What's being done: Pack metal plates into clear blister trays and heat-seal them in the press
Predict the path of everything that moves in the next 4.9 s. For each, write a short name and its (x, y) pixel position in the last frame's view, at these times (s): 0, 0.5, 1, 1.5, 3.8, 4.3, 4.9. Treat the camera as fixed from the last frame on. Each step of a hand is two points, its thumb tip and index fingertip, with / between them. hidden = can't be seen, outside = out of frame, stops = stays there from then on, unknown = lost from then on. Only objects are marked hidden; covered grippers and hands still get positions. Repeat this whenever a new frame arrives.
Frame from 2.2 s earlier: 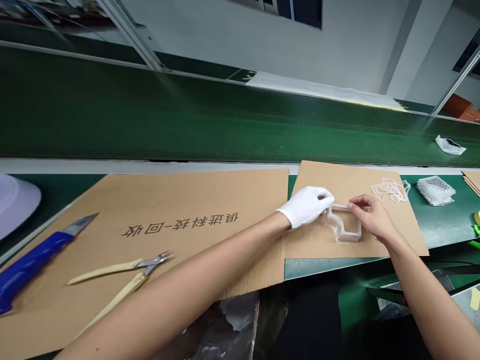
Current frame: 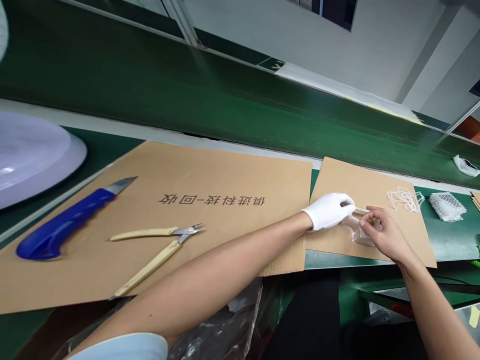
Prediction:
bubble wrap pouch: hidden hidden hidden hidden (454, 211) (454, 212) outside
left hand: (353, 208)/(353, 210) (354, 206)/(353, 211) (353, 208)/(353, 211) (354, 206)/(352, 214) (454, 219)/(445, 213) (458, 216)/(446, 211) outside
right hand: (361, 221)/(362, 223) (361, 222)/(361, 216) (362, 225)/(364, 212) (373, 211)/(373, 211) unknown

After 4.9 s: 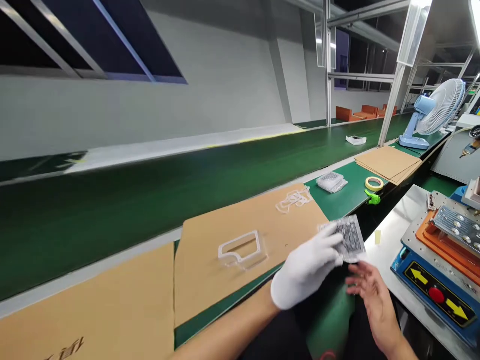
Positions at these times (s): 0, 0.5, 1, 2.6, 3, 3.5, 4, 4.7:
clear plastic tray: (244, 256) (244, 256) (244, 256) (244, 256) (244, 256) (244, 256) (251, 258) (255, 257)
black plate with silver rim: (347, 238) outside outside outside (268, 358) (242, 256) (255, 248) (257, 249)
bubble wrap pouch: (344, 239) outside outside outside outside hidden hidden hidden
left hand: (335, 255)/(338, 259) outside/(313, 347) outside outside outside/(228, 356) (205, 270)/(219, 262) (227, 252)/(228, 253) (224, 261)/(228, 253)
right hand: (371, 277)/(355, 266) (312, 338)/(313, 336) outside outside/(274, 324) outside/(251, 326) (249, 286)/(263, 240) (244, 266)/(245, 230) (246, 265)/(246, 232)

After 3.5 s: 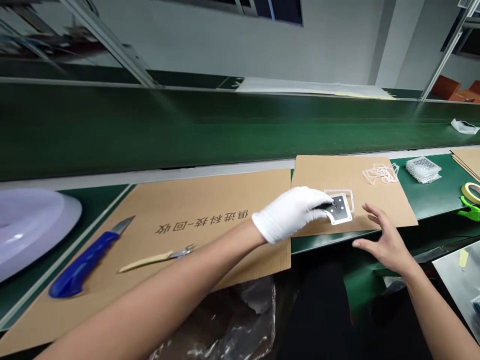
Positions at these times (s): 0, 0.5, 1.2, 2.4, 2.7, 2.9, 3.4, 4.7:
clear plastic tray: (337, 206) (341, 212) (342, 213) (339, 209) (348, 216) (341, 205) stops
black plate with silver rim: (337, 208) (341, 203) (341, 205) (341, 201) (349, 208) (344, 199) stops
left hand: (333, 212)/(336, 209) (336, 202)/(334, 202) (330, 207)/(332, 201) (332, 190)/(332, 193) (363, 215)/(364, 213) outside outside outside
right hand: (354, 242)/(365, 206) (342, 219)/(348, 189) (343, 219)/(348, 191) (357, 231)/(351, 212) (456, 297)/(450, 276) outside outside outside

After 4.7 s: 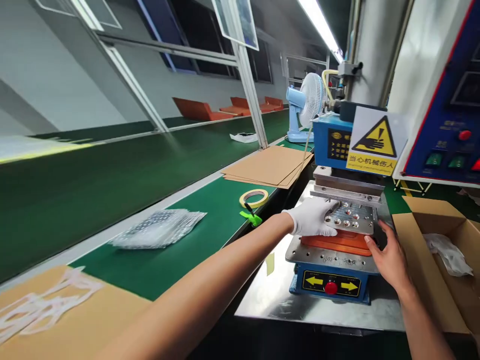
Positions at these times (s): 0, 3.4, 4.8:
perforated metal press plate: (349, 217) hidden (291, 258)

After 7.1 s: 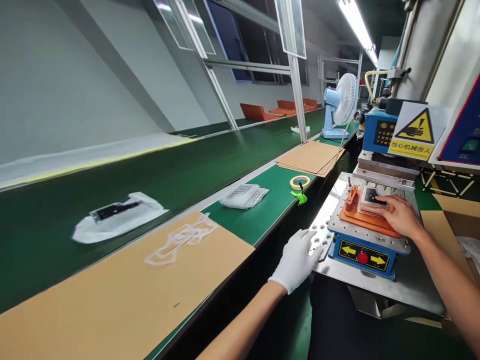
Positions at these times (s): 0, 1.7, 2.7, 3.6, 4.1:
perforated metal press plate: (320, 240) (369, 212) (374, 211) (381, 199) (382, 200)
left hand: (321, 249)/(319, 234) (366, 211)/(369, 206) (394, 211)/(397, 201) (336, 196)/(341, 201) unknown
right hand: (379, 208)/(375, 199) (389, 225)/(395, 214) (393, 224)/(397, 211) (354, 203)/(351, 197) (348, 201)/(352, 198)

